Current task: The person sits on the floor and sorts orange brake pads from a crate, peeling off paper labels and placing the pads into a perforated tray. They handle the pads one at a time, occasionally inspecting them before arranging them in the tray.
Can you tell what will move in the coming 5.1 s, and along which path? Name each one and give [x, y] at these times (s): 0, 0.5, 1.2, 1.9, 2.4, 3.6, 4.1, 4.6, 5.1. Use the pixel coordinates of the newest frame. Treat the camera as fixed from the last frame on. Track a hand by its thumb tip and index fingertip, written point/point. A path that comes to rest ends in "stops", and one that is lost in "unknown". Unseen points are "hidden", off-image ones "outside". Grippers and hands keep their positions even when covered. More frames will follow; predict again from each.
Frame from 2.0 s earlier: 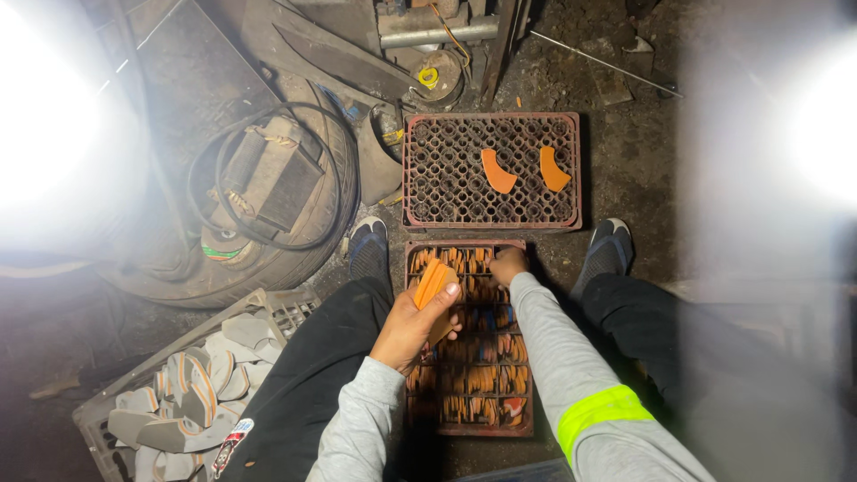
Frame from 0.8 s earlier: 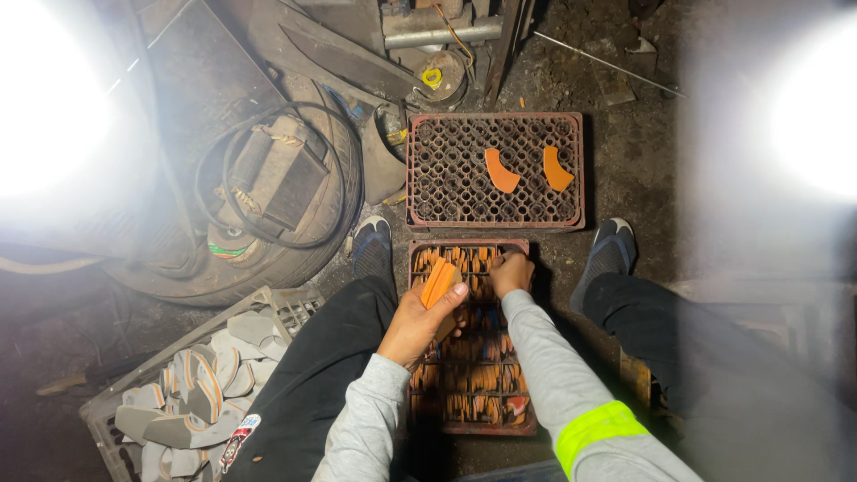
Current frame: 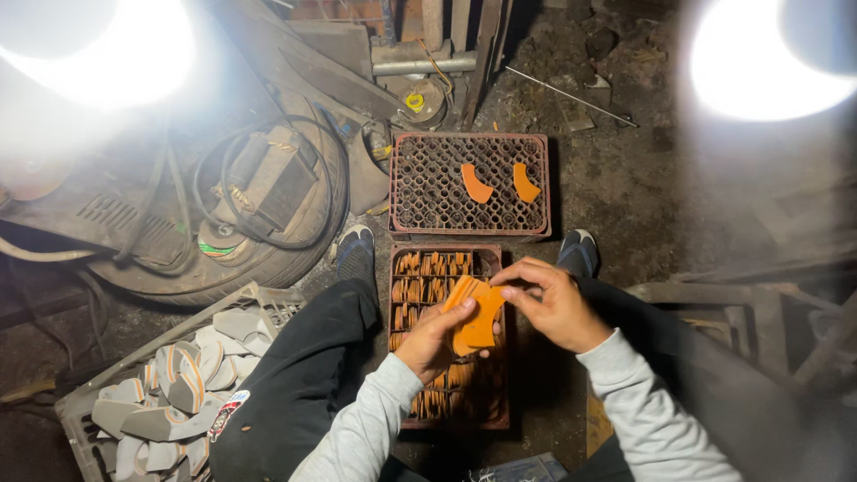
stack of orange and black brake pads: [462, 301] [447, 289] [435, 288] [405, 280] [401, 261] [428, 298] [399, 272] stops
curved orange brake pad: [479, 319] [460, 294] [452, 298] [444, 214] [413, 191] [415, 204] stops
orange brake pad with black face: hidden hidden hidden hidden hidden [438, 286] [440, 288] [433, 304] [459, 267]
left hand: [467, 302]/[485, 301] [454, 295]/[470, 293] [446, 288]/[461, 292] [389, 259]/[420, 260] [382, 245]/[413, 250] [426, 273]/[441, 288] [421, 267]/[426, 279] [417, 270]/[426, 267] [422, 270]/[424, 259]
right hand: [502, 292]/[494, 279] [465, 325]/[478, 310] [466, 330]/[472, 314] [442, 233]/[449, 217] [418, 216]/[416, 198] [445, 317]/[451, 305] [451, 318]/[450, 300] [441, 334]/[433, 294] [469, 295]/[467, 267]

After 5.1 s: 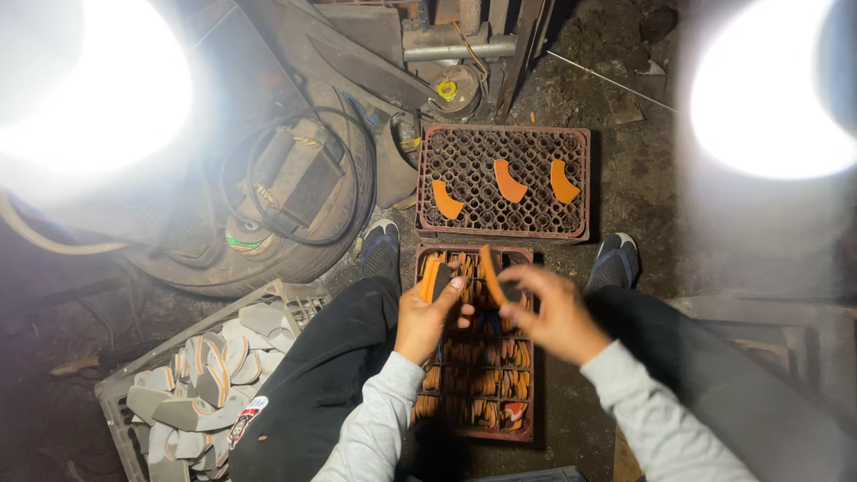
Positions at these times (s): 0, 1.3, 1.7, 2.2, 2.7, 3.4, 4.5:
stack of orange and black brake pads: [435, 280] [448, 272] [447, 275] [450, 278] [438, 277] [427, 290] [452, 237]
orange brake pad with black face: [497, 278] [566, 176] [566, 176] hidden hidden hidden hidden
curved reddish-orange brake pad: [508, 182] [505, 171] [517, 171] [562, 179] stops
left hand: [457, 282]/[458, 268] [470, 283]/[474, 284] [469, 286]/[470, 290] [471, 291]/[472, 293] [412, 262]/[451, 263] [418, 271]/[434, 262] [386, 266]/[347, 231]
right hand: [506, 308]/[505, 278] [507, 199]/[512, 180] [520, 197]/[521, 180] [560, 202]/[566, 185] [504, 212]/[512, 206] [438, 321]/[445, 300] [453, 261]/[458, 240]

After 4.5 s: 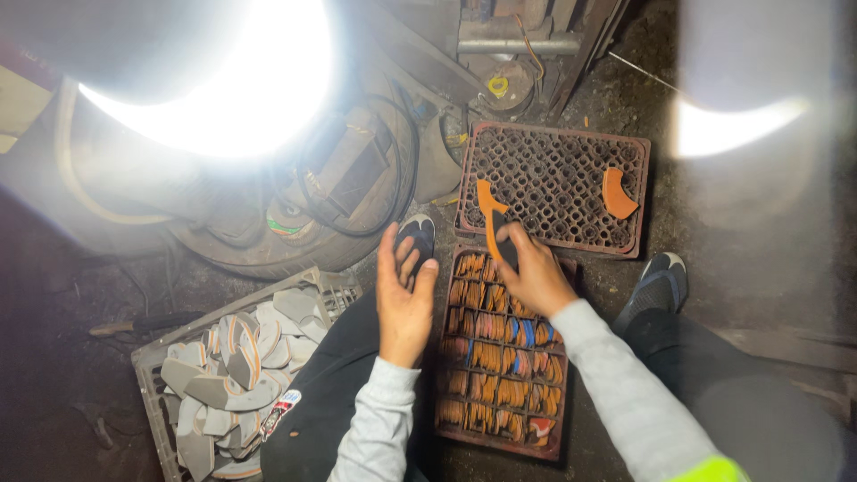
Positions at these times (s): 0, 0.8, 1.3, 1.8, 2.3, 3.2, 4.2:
stack of orange and black brake pads: [501, 238] [486, 195] [477, 196] stops
left hand: [434, 264]/[396, 226] [460, 271]/[443, 235] [478, 284]/[472, 257] [493, 300]/[487, 276] [497, 314]/[497, 291] [513, 268]/[519, 256] [505, 269]/[505, 265]
right hand: [496, 262]/[503, 240] [489, 217]/[496, 190] [538, 284]/[534, 275] [563, 287]/[563, 285] [530, 290]/[524, 269] [550, 285]/[547, 277] [553, 287]/[547, 277]

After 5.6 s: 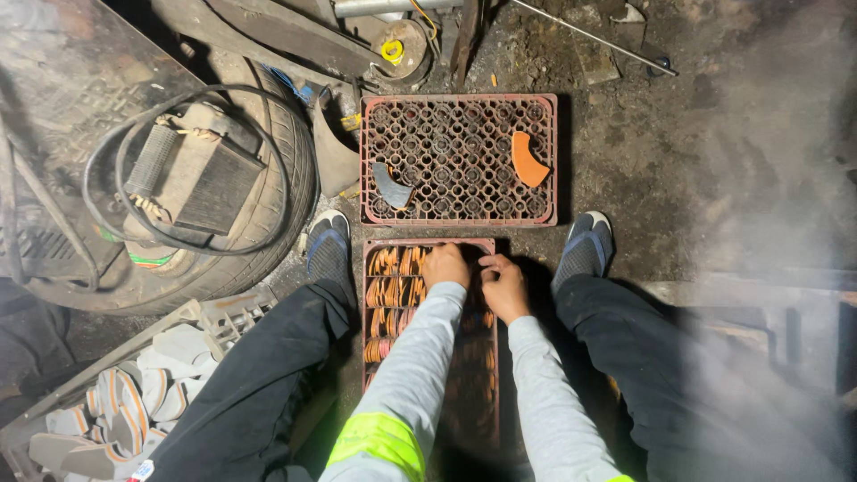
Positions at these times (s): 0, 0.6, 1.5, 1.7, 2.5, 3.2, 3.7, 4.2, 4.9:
stack of orange brake pads: hidden hidden hidden [428, 244] [392, 452] outside outside outside [384, 202]
left hand: [457, 259]/[454, 260] [461, 262]/[455, 250] [452, 271]/[438, 253] [423, 242]/[396, 222] [393, 344]/[414, 333] [385, 366]/[402, 333] [395, 373]/[406, 337] [405, 364]/[414, 327] [355, 435]/[337, 377]
right hand: [491, 275]/[485, 264] [495, 267]/[491, 257] [462, 264]/[437, 250] [445, 257]/[442, 235] [427, 425]/[453, 408] outside/[442, 465] outside/[420, 441] [412, 435]/[439, 419] [410, 219]/[409, 205]

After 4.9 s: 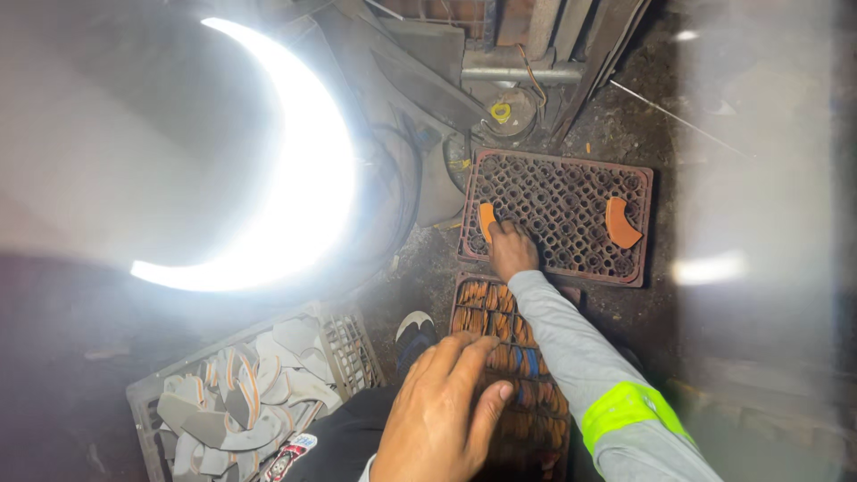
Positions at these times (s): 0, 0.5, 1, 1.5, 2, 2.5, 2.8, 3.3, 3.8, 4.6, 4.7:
left hand: [503, 390]/[487, 341] [501, 384]/[485, 340] [505, 386]/[489, 343] [506, 388]/[490, 348] [511, 391]/[494, 354] [506, 388]/[491, 349] [507, 380]/[490, 344] [498, 341]/[481, 305] [506, 334]/[541, 338] [511, 332]/[525, 315] [510, 333]/[524, 315]
right hand: [493, 244]/[494, 231] [499, 246]/[512, 241] [515, 308]/[531, 298] [515, 306]/[530, 305] [514, 303]/[523, 302] [513, 300]/[525, 300] [519, 300]/[528, 295] [550, 315]/[534, 298] [572, 367]/[579, 332] [522, 422]/[542, 407] [524, 425]/[543, 413]

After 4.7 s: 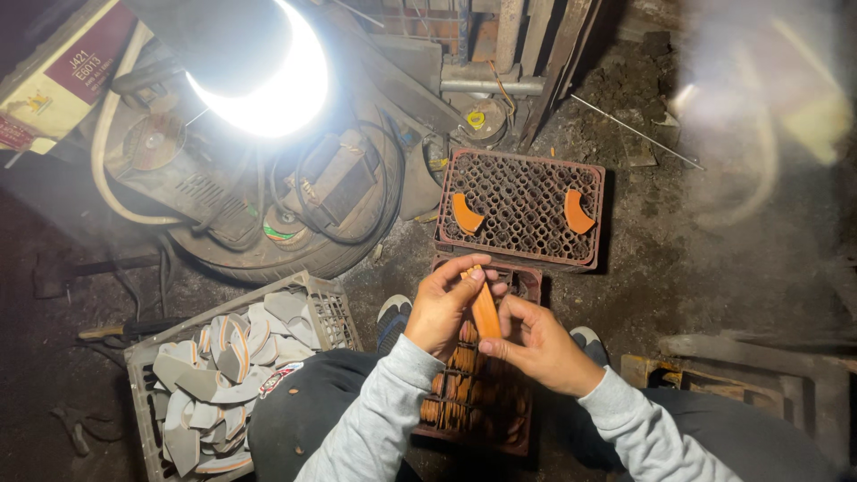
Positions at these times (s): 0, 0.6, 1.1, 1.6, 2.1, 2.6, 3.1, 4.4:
stack of orange and brown brake pads: [485, 308] [479, 305] [478, 291] [518, 182] [480, 155] [492, 152] [483, 176] [483, 176]
left hand: [474, 271]/[487, 260] [478, 274]/[487, 264] [486, 283]/[493, 271] [477, 288]/[469, 256] [507, 344]/[495, 310] [494, 317]/[489, 284] [389, 226]/[380, 209] [440, 262]/[427, 229]
right hand: [484, 344]/[500, 336] [484, 346]/[516, 339] [483, 344]/[515, 343] [509, 234]/[529, 233] [485, 201]/[478, 185] [504, 197]/[505, 183] [508, 294]/[510, 292] [519, 320]/[531, 302]

